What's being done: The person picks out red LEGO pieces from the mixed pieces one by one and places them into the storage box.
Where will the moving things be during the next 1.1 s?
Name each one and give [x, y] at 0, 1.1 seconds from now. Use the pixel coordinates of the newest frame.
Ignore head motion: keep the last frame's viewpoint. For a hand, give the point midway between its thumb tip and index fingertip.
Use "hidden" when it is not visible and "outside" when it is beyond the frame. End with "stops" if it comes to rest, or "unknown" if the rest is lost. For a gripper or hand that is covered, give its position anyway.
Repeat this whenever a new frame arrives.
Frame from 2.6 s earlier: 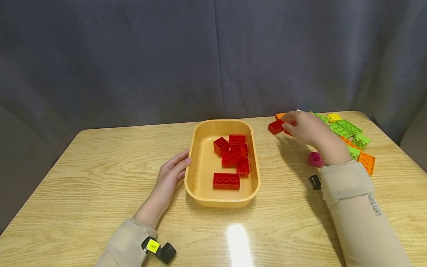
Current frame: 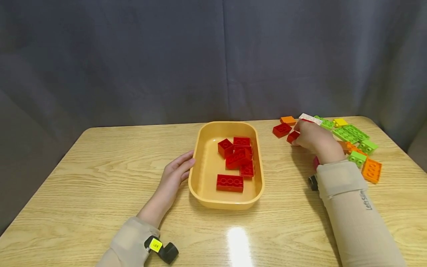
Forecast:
red rectangular LEGO brick: [295, 137] [289, 123]
right hand: [289, 138] [285, 124]

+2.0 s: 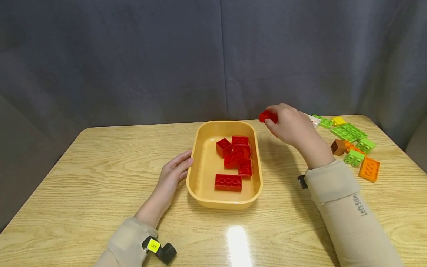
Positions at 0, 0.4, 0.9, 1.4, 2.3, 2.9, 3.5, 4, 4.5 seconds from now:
red rectangular LEGO brick: [269, 117] [261, 121] [255, 125] [249, 131] [243, 137] [241, 139] stops
right hand: [265, 117] [257, 121] [252, 125] [245, 132] [240, 137] [239, 139] [238, 141] [239, 141] [240, 134]

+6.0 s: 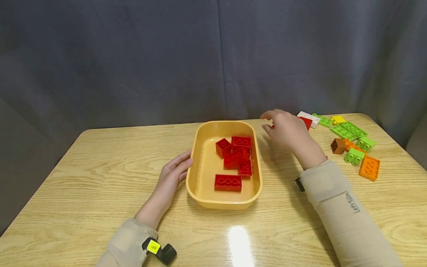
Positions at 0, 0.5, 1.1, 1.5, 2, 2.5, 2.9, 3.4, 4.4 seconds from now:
small red LEGO brick: [281, 127] [281, 127] [278, 128] [279, 128] [278, 128] [276, 133] [274, 134] [271, 124] [260, 118]
right hand: [261, 124] [268, 126] [273, 128] [273, 127] [272, 130] [272, 134] [271, 134] [265, 126] [257, 120]

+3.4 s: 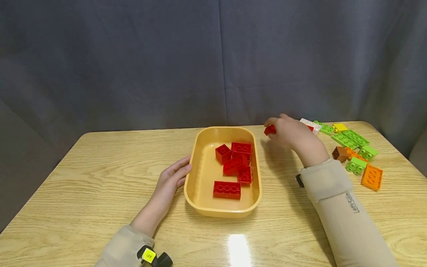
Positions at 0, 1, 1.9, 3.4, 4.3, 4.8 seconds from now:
small red LEGO brick: [271, 130] [260, 123] [239, 139] [227, 170] [226, 174] [220, 176]
right hand: [266, 132] [257, 126] [235, 142] [227, 170] stops

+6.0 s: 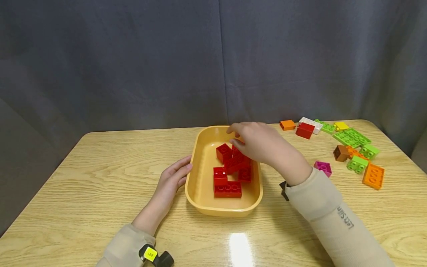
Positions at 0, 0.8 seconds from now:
right hand: [230, 139] [244, 127]

